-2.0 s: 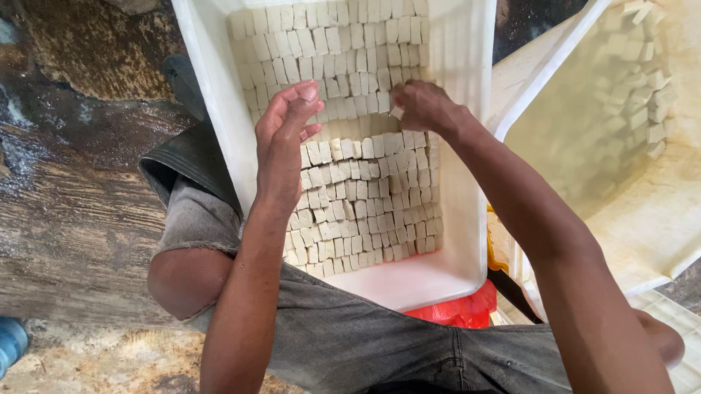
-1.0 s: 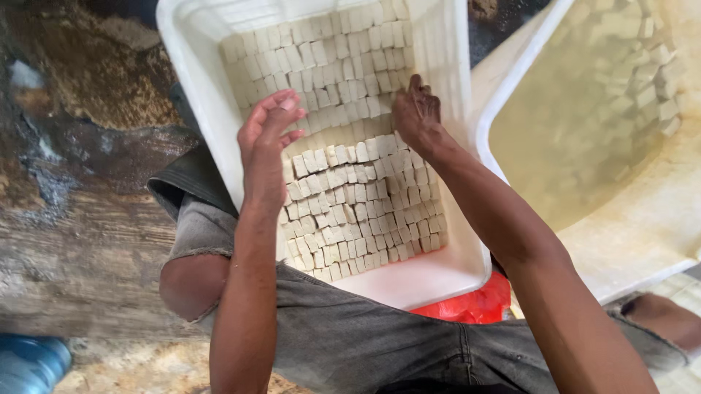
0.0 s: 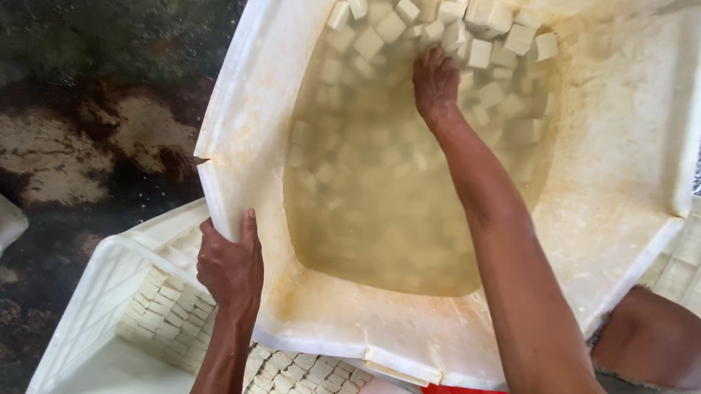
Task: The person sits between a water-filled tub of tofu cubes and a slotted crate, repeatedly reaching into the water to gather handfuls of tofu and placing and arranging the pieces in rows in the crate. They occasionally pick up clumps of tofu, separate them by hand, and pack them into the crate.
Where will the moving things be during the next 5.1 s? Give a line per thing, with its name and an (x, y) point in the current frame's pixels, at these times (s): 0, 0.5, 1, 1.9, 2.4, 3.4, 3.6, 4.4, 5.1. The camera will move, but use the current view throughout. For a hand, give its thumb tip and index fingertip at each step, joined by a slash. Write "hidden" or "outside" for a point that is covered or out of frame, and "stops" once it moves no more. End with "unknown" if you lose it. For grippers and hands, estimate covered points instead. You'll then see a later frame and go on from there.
handful of white tofu pieces: hidden (417, 58) (369, 37) (379, 51) (347, 84) (348, 98) (324, 132) (326, 152) (320, 165)
left hand: (252, 215)/(222, 224) (250, 218)/(223, 226) (250, 221)/(225, 231) (252, 220)/(230, 231) (252, 217)/(231, 227) (253, 214)/(233, 226) (253, 214)/(234, 226) (254, 210)/(234, 221) (252, 203)/(233, 213)
right hand: (422, 76)/(422, 53) (409, 67)/(408, 51) (361, 45)/(363, 18) (362, 51)/(379, 36) (334, 80)/(361, 53) (329, 101)/(355, 72) (306, 128)/(339, 106) (306, 152)/(338, 122) (317, 172)/(321, 146)

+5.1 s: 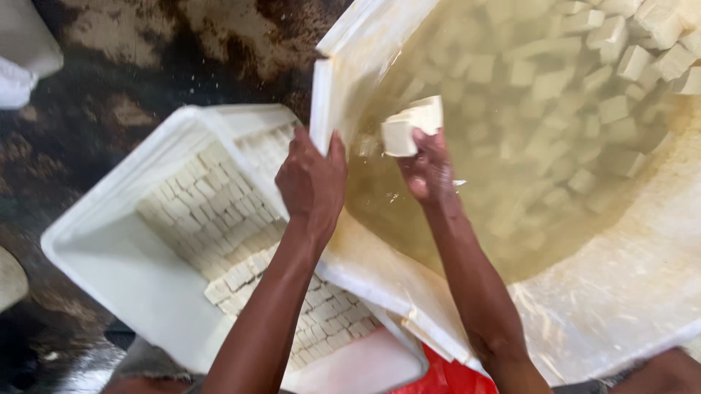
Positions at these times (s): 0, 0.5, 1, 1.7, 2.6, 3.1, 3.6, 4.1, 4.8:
handful of white tofu pieces: (413, 124) (287, 222) (269, 206) (287, 217) hidden hidden hidden hidden hidden
left hand: (335, 137)/(309, 141) (175, 192)/(171, 172) (259, 207)/(253, 184) (285, 211)/(274, 188) (237, 199)/(227, 192) (325, 138)/(294, 151) (328, 143)/(303, 157) (330, 123)/(312, 135) (345, 135)/(327, 148)
right hand: (413, 131)/(419, 103) (288, 267)/(268, 178) (293, 208)/(242, 228) (298, 204)/(267, 181) (405, 268)/(413, 261) (463, 128)/(464, 110) (381, 124)/(386, 98) (373, 129)/(381, 133) (419, 135)/(423, 120)

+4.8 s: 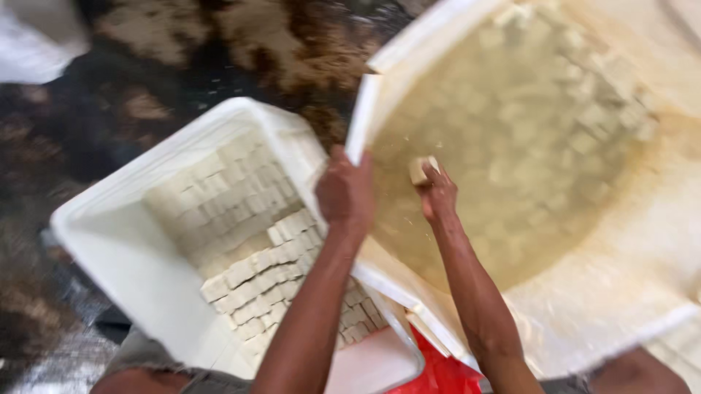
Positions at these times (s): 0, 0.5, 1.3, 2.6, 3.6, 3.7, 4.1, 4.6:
handful of white tofu pieces: (423, 169) (375, 170) (433, 142) (415, 129) (360, 354) outside outside outside
left hand: (367, 149)/(347, 160) (356, 154)/(332, 167) (357, 157)/(335, 172) (358, 156)/(335, 170) (322, 286)/(362, 274) (314, 343)/(366, 319) (299, 386)/(349, 377) outside/(341, 374)
right hand: (426, 157)/(429, 145) (364, 174)/(369, 148) (418, 131)/(449, 130) (394, 113)/(439, 116) outside outside outside outside

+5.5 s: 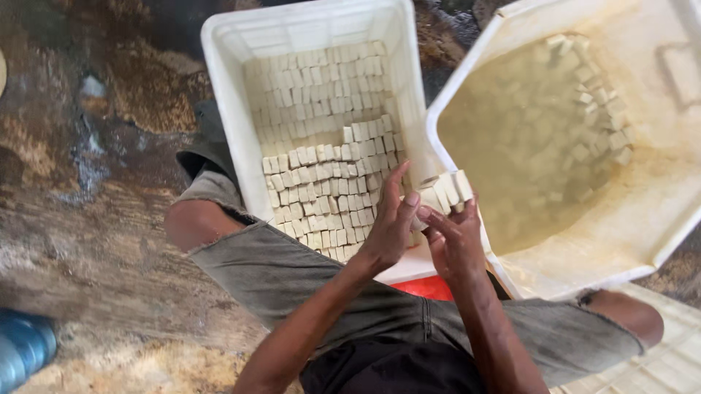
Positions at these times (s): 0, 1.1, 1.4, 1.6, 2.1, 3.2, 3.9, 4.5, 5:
handful of white tofu pieces: (441, 195) (307, 138) (301, 137) (309, 132) hidden hidden hidden hidden hidden
handful of white tofu pieces: hidden hidden hidden hidden hidden hidden hidden (471, 110) (536, 144)
left hand: (411, 196)/(403, 166) (319, 135)/(311, 121) (318, 133)/(304, 115) (301, 130)/(292, 106) (426, 95)/(413, 78) (434, 103)/(416, 103) (430, 105)/(409, 103) stops
right hand: (426, 212)/(451, 175) (307, 140)/(307, 129) (297, 144)/(294, 125) (320, 138)/(320, 117) (501, 229)/(514, 212) (475, 122)/(467, 126) (486, 99)/(480, 120) (480, 95)/(474, 99) (538, 138)/(552, 140)

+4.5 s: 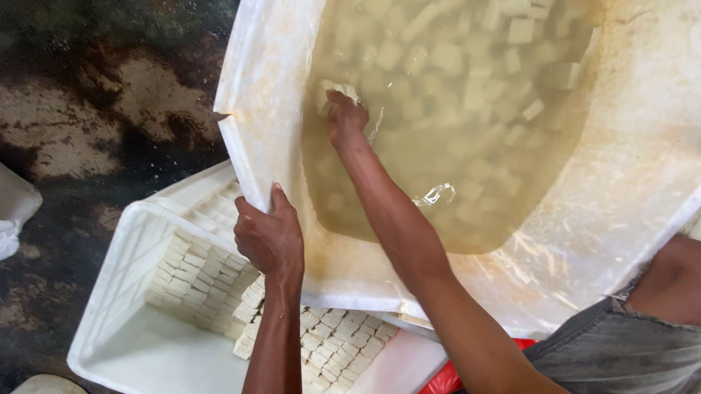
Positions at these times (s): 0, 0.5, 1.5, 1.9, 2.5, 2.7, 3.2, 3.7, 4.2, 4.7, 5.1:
handful of white tofu pieces: (338, 94) (442, 52) (388, 44) (323, 166) (222, 302) (230, 299) (245, 288) (237, 307) (240, 292) (233, 287) hidden
small bunch of white tofu: hidden hidden hidden hidden hidden hidden hidden hidden (385, 151) (219, 309) (206, 315)
left hand: (276, 185)/(257, 203) (275, 185)/(256, 202) (276, 174)/(260, 186) (241, 189)/(220, 180) (187, 309)/(201, 293) (193, 305)/(220, 290) (247, 291)/(239, 285) (235, 301)/(212, 313) (246, 292)/(219, 303) (257, 275)/(215, 293) (245, 271)/(196, 302)
right hand: (329, 76)/(332, 76) (435, 50)/(458, 24) (375, 58)/(392, 17) (326, 192)/(310, 144) (233, 299)/(218, 305) (247, 295)/(217, 293) (371, 138)/(374, 113) (365, 148)/(373, 124) (375, 149)/(377, 137) (213, 311)/(198, 287) (198, 327)/(200, 318)

